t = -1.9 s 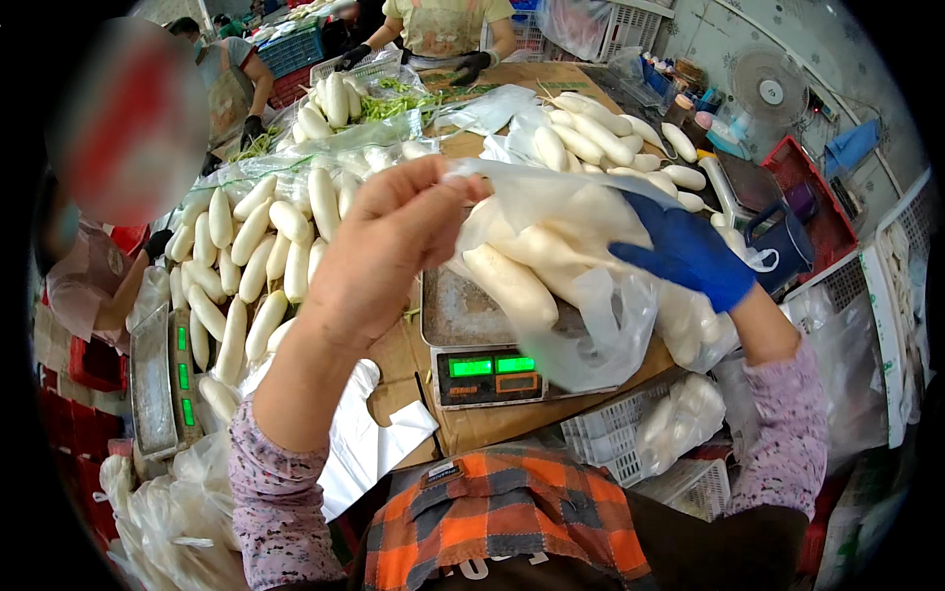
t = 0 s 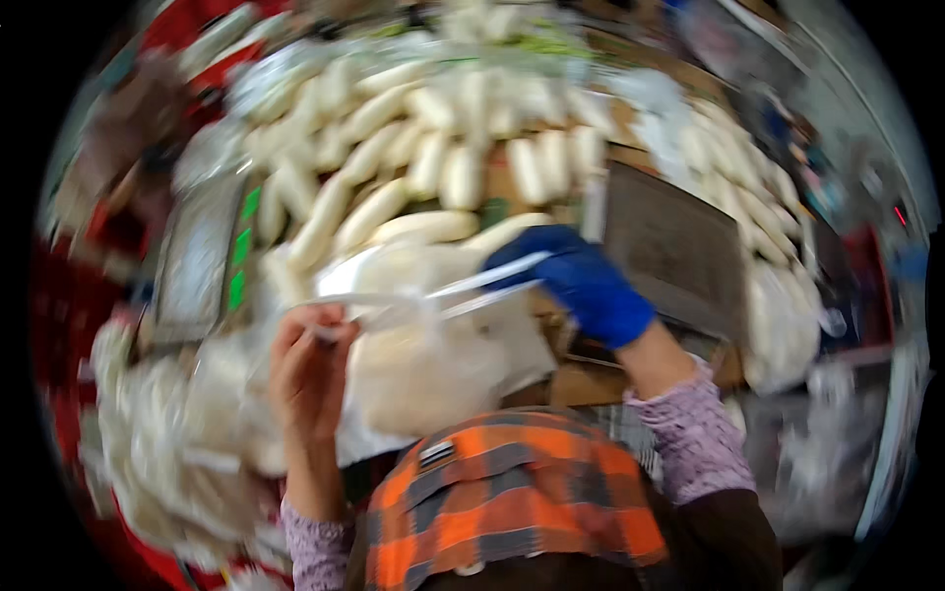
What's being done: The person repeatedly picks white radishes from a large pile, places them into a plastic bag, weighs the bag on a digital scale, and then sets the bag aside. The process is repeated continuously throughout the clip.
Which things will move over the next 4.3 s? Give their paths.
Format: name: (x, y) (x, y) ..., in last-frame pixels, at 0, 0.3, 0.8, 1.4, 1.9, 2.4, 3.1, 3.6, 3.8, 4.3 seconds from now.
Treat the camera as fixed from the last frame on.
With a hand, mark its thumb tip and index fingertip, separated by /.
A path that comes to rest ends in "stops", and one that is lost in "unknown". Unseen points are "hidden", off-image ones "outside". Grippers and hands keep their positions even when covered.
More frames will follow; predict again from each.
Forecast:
filled bag of white radishes: (421, 352) (460, 335) (423, 333) (450, 341) (422, 343) (289, 467) (127, 476) (129, 443) (129, 450) (127, 456)
translucent plastic bag: hidden hidden hidden hidden hidden hidden hidden hidden (334, 476) (392, 343)
left hand: (317, 327)/(333, 305) (422, 323)/(396, 253) (386, 333)/(389, 324) (415, 397)/(427, 388) (377, 402)/(341, 373) (378, 526)/(334, 460) (161, 490)/(152, 482) (132, 465)/(140, 460) (145, 482)/(150, 474) (266, 472)/(253, 465)
right hand: (520, 267)/(499, 259) (450, 300)/(443, 324) (486, 169)/(460, 149) (435, 326)/(412, 279) (466, 258)/(455, 242) (264, 549)/(232, 553) unknown

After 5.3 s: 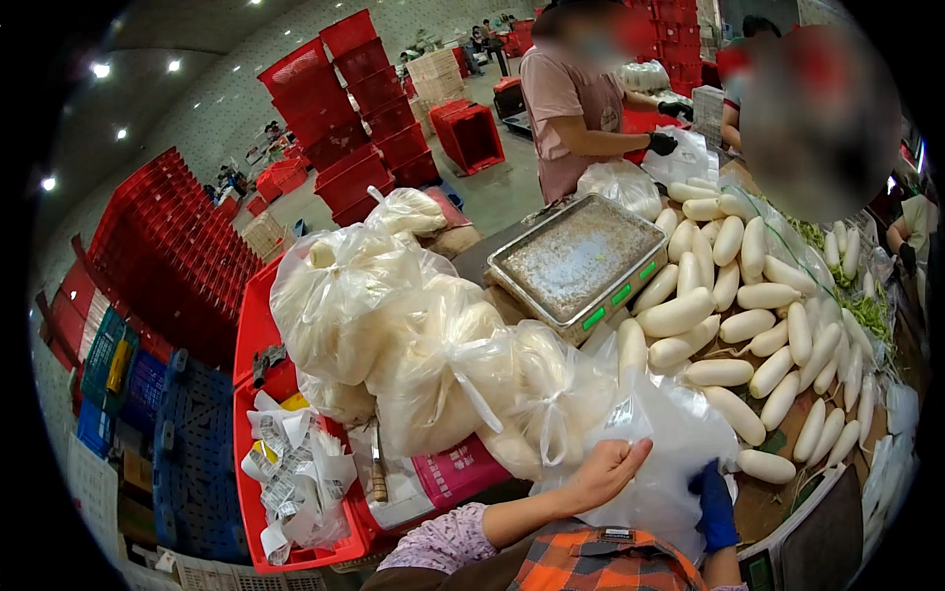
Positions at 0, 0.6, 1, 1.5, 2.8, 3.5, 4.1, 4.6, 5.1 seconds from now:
translucent plastic bag: (657, 451) (699, 500) (759, 551) (820, 586) hidden hidden hidden hidden hidden
left hand: (653, 448)/(621, 479) (672, 483)/(646, 493) (729, 542)/(711, 538) unknown
right hand: (716, 461)/(695, 472) (729, 521)/(731, 512) (773, 589)/(776, 586) outside unknown

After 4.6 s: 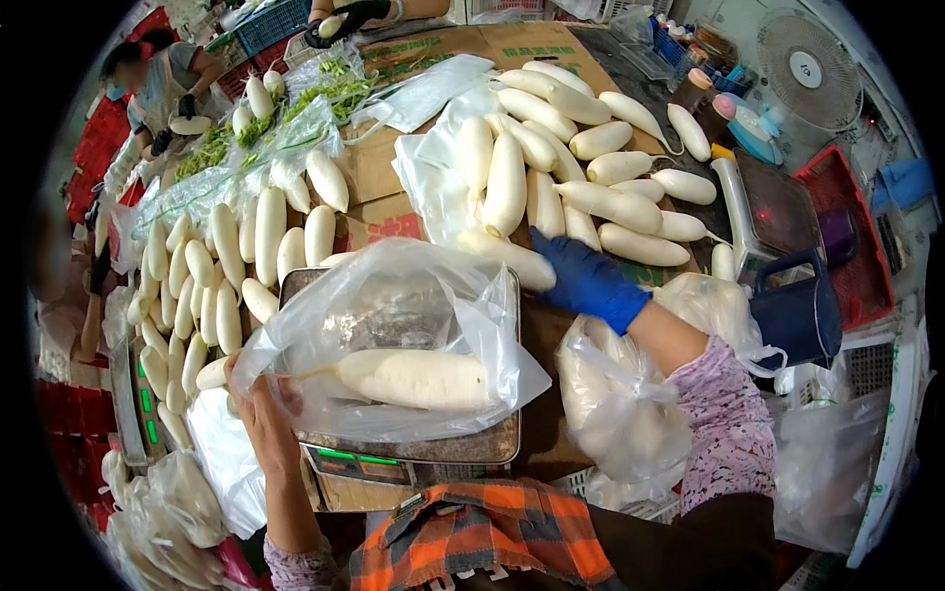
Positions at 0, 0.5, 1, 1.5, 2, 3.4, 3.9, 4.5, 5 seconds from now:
translucent plastic bag: (391, 340) (380, 347) (334, 374) (372, 334) (345, 352) (370, 350) (346, 363) (358, 368) (372, 378)
long white radish: (509, 260) (597, 227) (364, 277) (392, 299) stops
white radish: (505, 185) (505, 185) (505, 185) (512, 167) (429, 235) (419, 334) stops
thick white radish: (608, 205) (608, 205) (608, 205) (608, 205) (608, 205) (527, 283) (393, 369) (437, 375) (400, 393)
left hand: (262, 376)/(261, 356) (249, 391)/(248, 370) (280, 359)/(272, 316) (274, 353)/(227, 266) (273, 364)/(233, 277) (237, 358)/(256, 299) (304, 415)/(235, 319) (335, 419)/(272, 313) (238, 398)/(204, 305)
right hand: (534, 284)/(535, 232) (629, 230)/(578, 237) (404, 407)/(371, 289) (483, 199)/(525, 125) (455, 316)/(408, 211) (584, 267)/(540, 272) (425, 412)/(415, 320) (479, 373)/(461, 351) (409, 470)/(394, 414)

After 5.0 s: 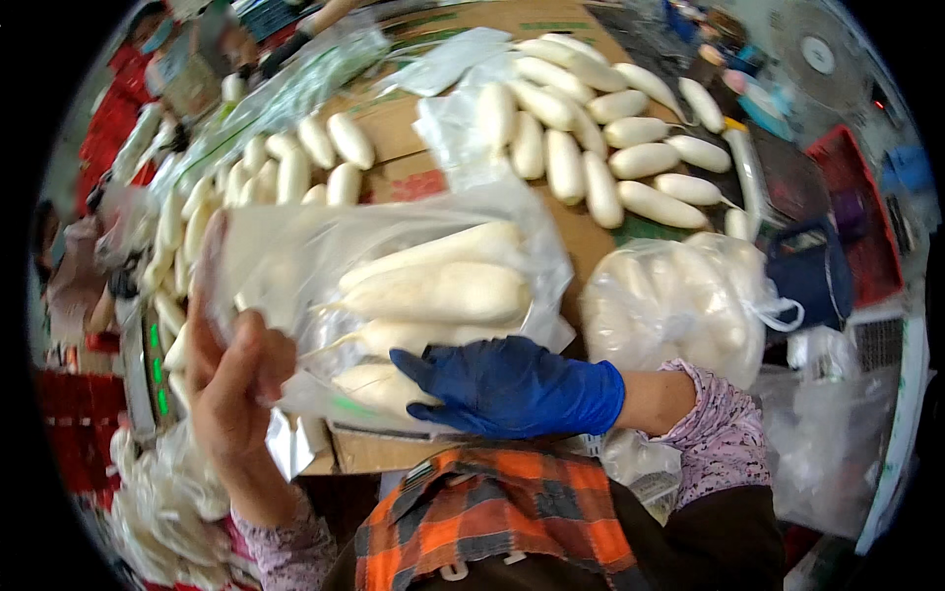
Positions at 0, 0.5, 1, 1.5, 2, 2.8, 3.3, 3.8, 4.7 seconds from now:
translucent plastic bag: (399, 303) (401, 301) (406, 295) (409, 293) (401, 296) (408, 303) (434, 285) (436, 290) (406, 303)
thick white radish: (421, 340) (446, 330) stops
white radish with thin root: (688, 189) (677, 189) (673, 155) (354, 285) (382, 345) stops
white radish with dark spot: (698, 154) (698, 154) (698, 154) (698, 154) (698, 154) (702, 127) (501, 254) (389, 307) (429, 270)
left hand: (256, 317)/(227, 234) (270, 294)/(238, 240) (302, 298)/(257, 231) (315, 314)/(270, 219) (286, 277)/(236, 228) (302, 294)/(253, 241) (335, 327)/(290, 223) (379, 367)/(300, 233) (231, 264)/(266, 214)
right hand: (430, 414)/(415, 355) (692, 196)/(688, 174) (684, 185)/(685, 164) (416, 309)/(362, 241) (630, 117)/(625, 91) (718, 156)/(722, 92) (550, 318)/(541, 162) (432, 333)/(437, 223) (462, 319)/(456, 212)

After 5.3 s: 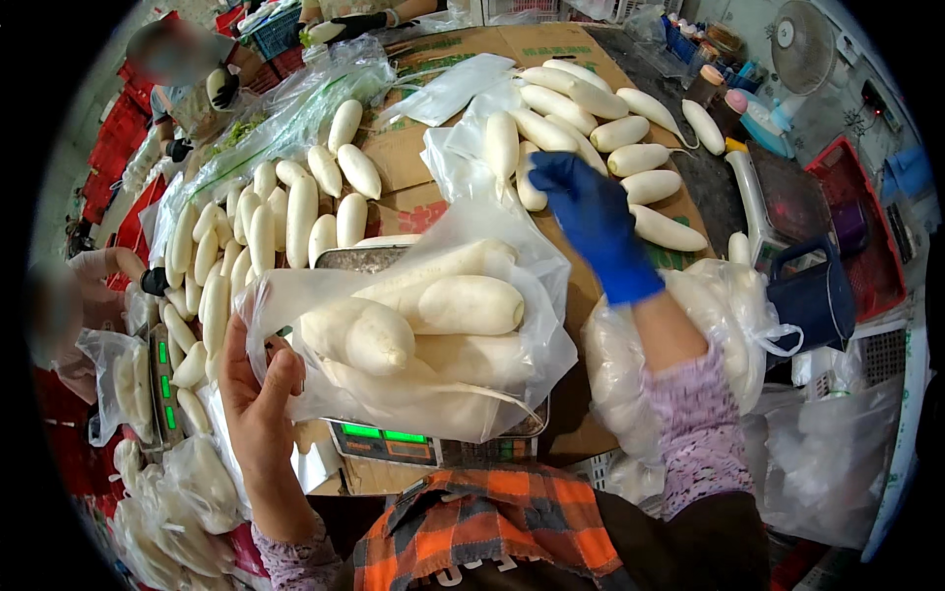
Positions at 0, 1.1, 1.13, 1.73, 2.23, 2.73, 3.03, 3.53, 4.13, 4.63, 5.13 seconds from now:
translucent plastic bag: (413, 325) (415, 317) (415, 317) (415, 317) (415, 317) (435, 304) (433, 304) (447, 301) (441, 309) (441, 305) (403, 295)
slender white radish: hidden (636, 254) (623, 260) (601, 220) (607, 193) (449, 334) (448, 350) (448, 350) (448, 350) (448, 350) hidden
left hand: (286, 353)/(257, 297) (225, 408)/(214, 357) (233, 412)/(219, 361) (296, 362)/(253, 295) (321, 350)/(274, 290) (324, 341)/(281, 281) (316, 330)/(270, 271) (322, 320)/(329, 316) (253, 348)/(280, 369) (247, 330)/(275, 352) (61, 280)/(79, 226)
right hand: (533, 201)/(535, 175) (647, 302)/(658, 257) (632, 304)/(641, 257) (602, 219)/(623, 207) (640, 202)/(623, 189) (494, 381)/(476, 294) (640, 316)/(622, 273) (580, 339)/(565, 315) (596, 378)/(566, 315) (596, 365)/(559, 327) (756, 43)/outside

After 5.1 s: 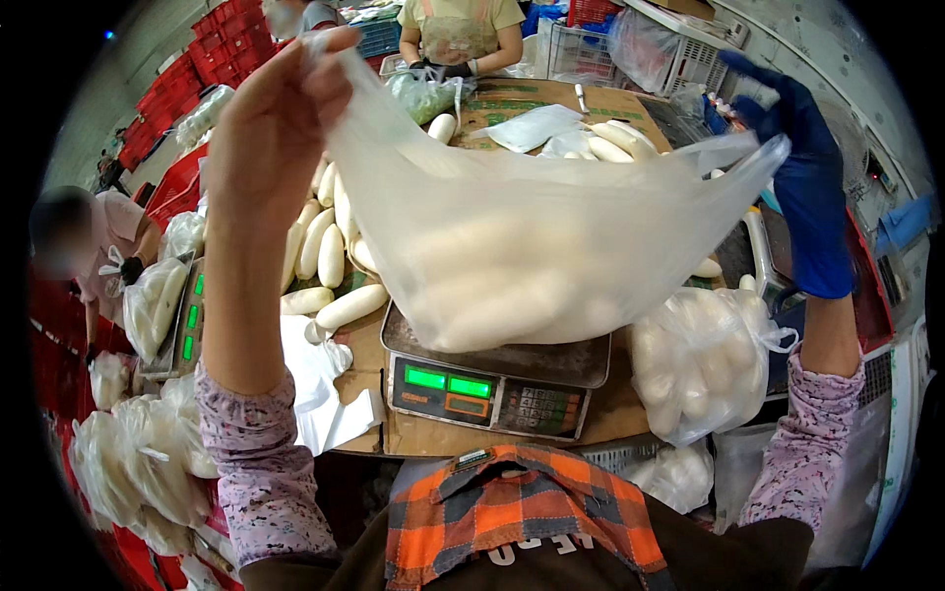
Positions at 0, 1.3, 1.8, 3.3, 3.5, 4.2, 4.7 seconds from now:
translucent plastic bag: (524, 244) (519, 325) (522, 331) (539, 231) (668, 344) (703, 439) (701, 430)
white radish with dark spot: (489, 260) (489, 260) hidden hidden hidden (740, 374) (739, 358)
small white radish: (747, 284) (747, 284) (747, 284) (747, 284) (747, 284) (724, 282) (680, 230)
left hand: (311, 63)/(361, 45) (470, 363)/(460, 369) (545, 268)/(528, 173) (526, 149)/(532, 169) (655, 205)/(661, 200) (736, 302)/(744, 300) (682, 270)/(694, 238)
right hand: (746, 114)/(743, 77) (596, 218)/(583, 209) (609, 273)/(574, 222) (695, 239)/(716, 233) (791, 314)/(799, 314) (790, 386)/(790, 384) (822, 393)/(816, 381)

